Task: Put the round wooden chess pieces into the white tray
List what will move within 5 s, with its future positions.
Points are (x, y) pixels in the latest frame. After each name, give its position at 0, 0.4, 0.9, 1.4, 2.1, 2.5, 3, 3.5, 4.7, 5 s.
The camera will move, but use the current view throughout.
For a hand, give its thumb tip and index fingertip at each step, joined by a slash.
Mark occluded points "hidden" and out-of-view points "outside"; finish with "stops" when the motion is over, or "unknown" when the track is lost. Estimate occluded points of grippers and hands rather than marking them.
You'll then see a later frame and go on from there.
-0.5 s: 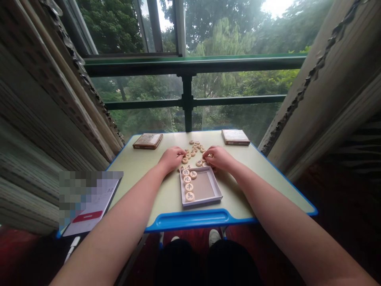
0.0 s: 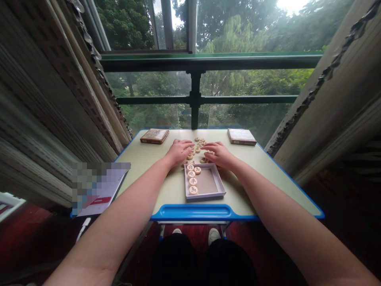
left hand: (191, 148)/(195, 145) (196, 149)/(197, 154) (197, 148)/(199, 154) (197, 146)/(199, 154) (198, 152)/(199, 153) (191, 151)/(195, 148) (191, 149)/(193, 148) stops
right hand: (206, 152)/(201, 149) (219, 152)/(214, 150) (217, 152)/(214, 151) (215, 151)/(213, 150) (216, 151)/(213, 150) (221, 152)/(216, 149) (214, 154)/(212, 154) stops

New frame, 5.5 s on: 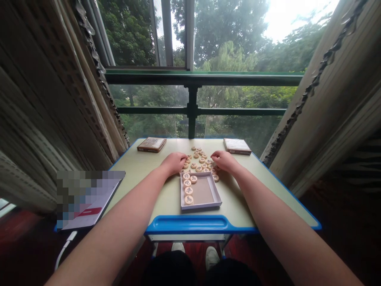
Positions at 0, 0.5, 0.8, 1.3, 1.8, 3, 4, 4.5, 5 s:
left hand: (185, 159)/(189, 159) (180, 157)/(186, 155) (182, 156)/(185, 155) (186, 156)/(187, 157) (183, 154)/(186, 155) (184, 159)/(188, 159) (180, 155)/(185, 153) stops
right hand: (213, 157)/(210, 158) (211, 158)/(208, 158) (211, 159)/(209, 159) (212, 158)/(210, 158) (206, 159)/(205, 160) (212, 157)/(207, 156) (189, 151)/(187, 148) (190, 157)/(188, 154) (195, 179)/(190, 174)

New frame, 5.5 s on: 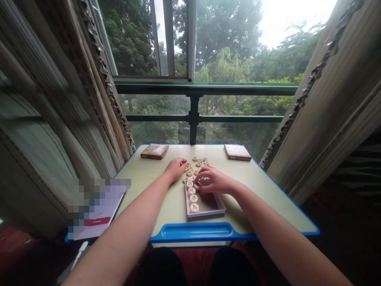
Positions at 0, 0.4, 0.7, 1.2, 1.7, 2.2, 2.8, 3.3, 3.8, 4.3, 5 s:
round wooden chess piece: (195, 159) (195, 159) (195, 159) (200, 161) (206, 160) (213, 158) (213, 162) (207, 195) (201, 196) (199, 193) (199, 194)
right hand: (201, 188)/(194, 183) (202, 164)/(199, 162) (194, 159)/(193, 155) (196, 163)/(198, 161) unknown

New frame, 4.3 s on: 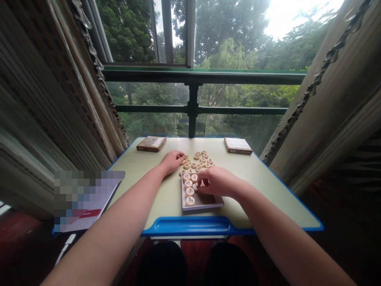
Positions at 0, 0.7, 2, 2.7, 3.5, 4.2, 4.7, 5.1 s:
right hand: (200, 189)/(201, 187) (195, 181)/(196, 178) (218, 165)/(216, 165) (217, 163)/(215, 159) (217, 164)/(213, 161) (199, 187)/(197, 180) (201, 179)/(200, 174) (221, 162)/(218, 161)

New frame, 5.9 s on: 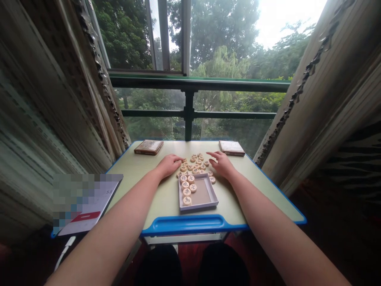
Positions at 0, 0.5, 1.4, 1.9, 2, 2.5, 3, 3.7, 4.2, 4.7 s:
right hand: (209, 161)/(205, 155) (213, 166)/(210, 157) (212, 166)/(210, 165) (213, 169)/(210, 167) (213, 168)/(210, 167) (211, 168)/(210, 167) (213, 167)/(211, 166) stops

